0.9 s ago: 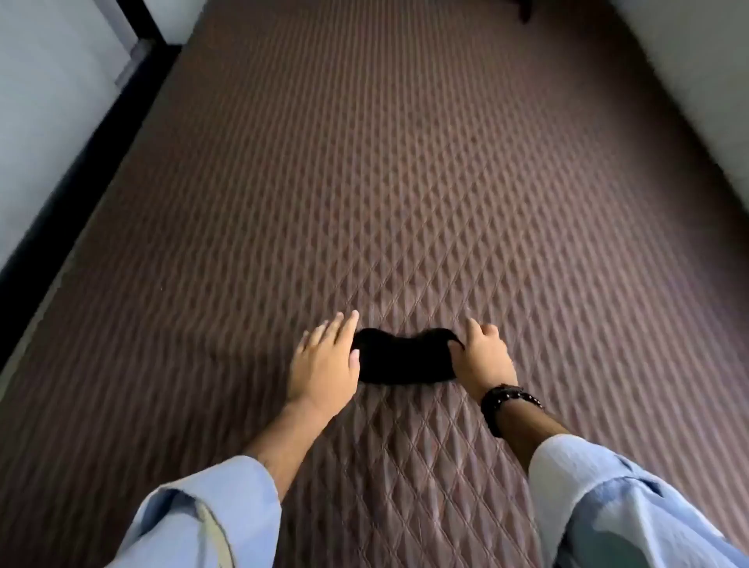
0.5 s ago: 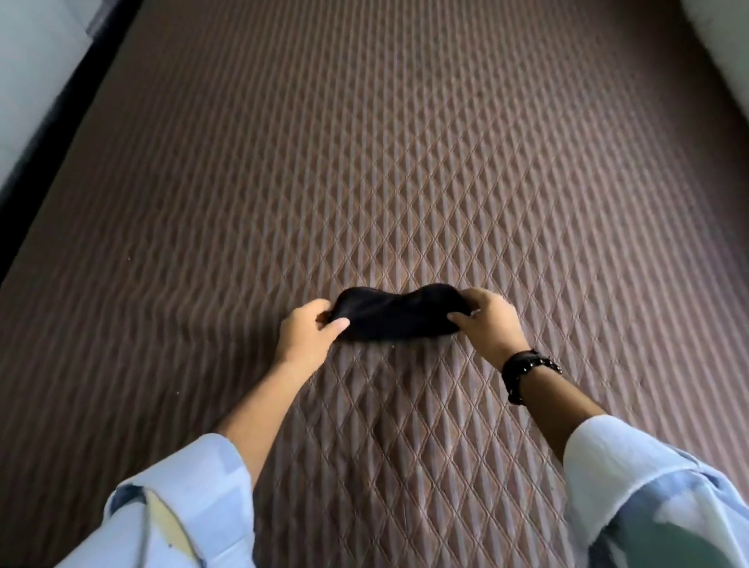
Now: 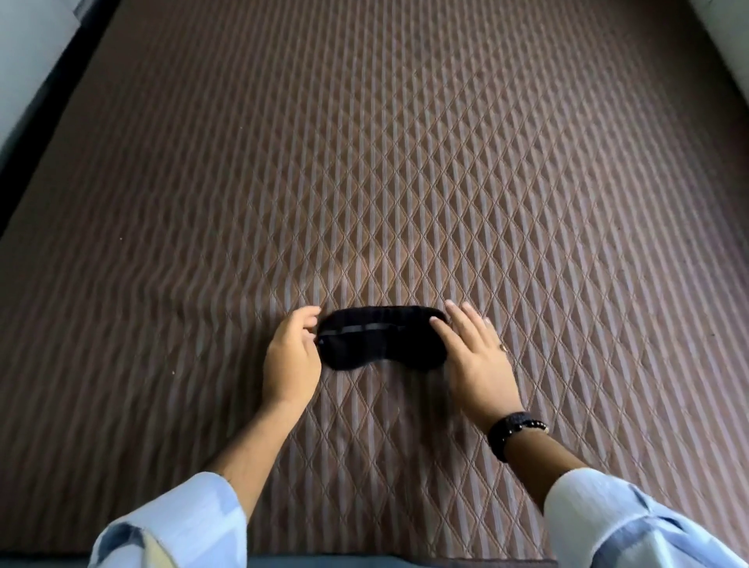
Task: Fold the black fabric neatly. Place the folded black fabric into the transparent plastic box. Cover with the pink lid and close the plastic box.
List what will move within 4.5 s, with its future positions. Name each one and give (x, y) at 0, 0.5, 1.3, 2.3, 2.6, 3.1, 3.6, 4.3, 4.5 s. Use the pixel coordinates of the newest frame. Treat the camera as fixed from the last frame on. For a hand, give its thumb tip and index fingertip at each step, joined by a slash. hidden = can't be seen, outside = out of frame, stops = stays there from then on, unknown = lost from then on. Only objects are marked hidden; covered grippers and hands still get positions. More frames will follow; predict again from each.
black fabric eye mask: (382, 335) (409, 332) (465, 330) hidden hidden hidden hidden hidden hidden
left hand: (301, 338)/(317, 315) (390, 316)/(381, 299) (435, 337)/(413, 338) unknown
right hand: (452, 351)/(438, 319) (418, 357)/(423, 318) (480, 360)/(493, 365) unknown

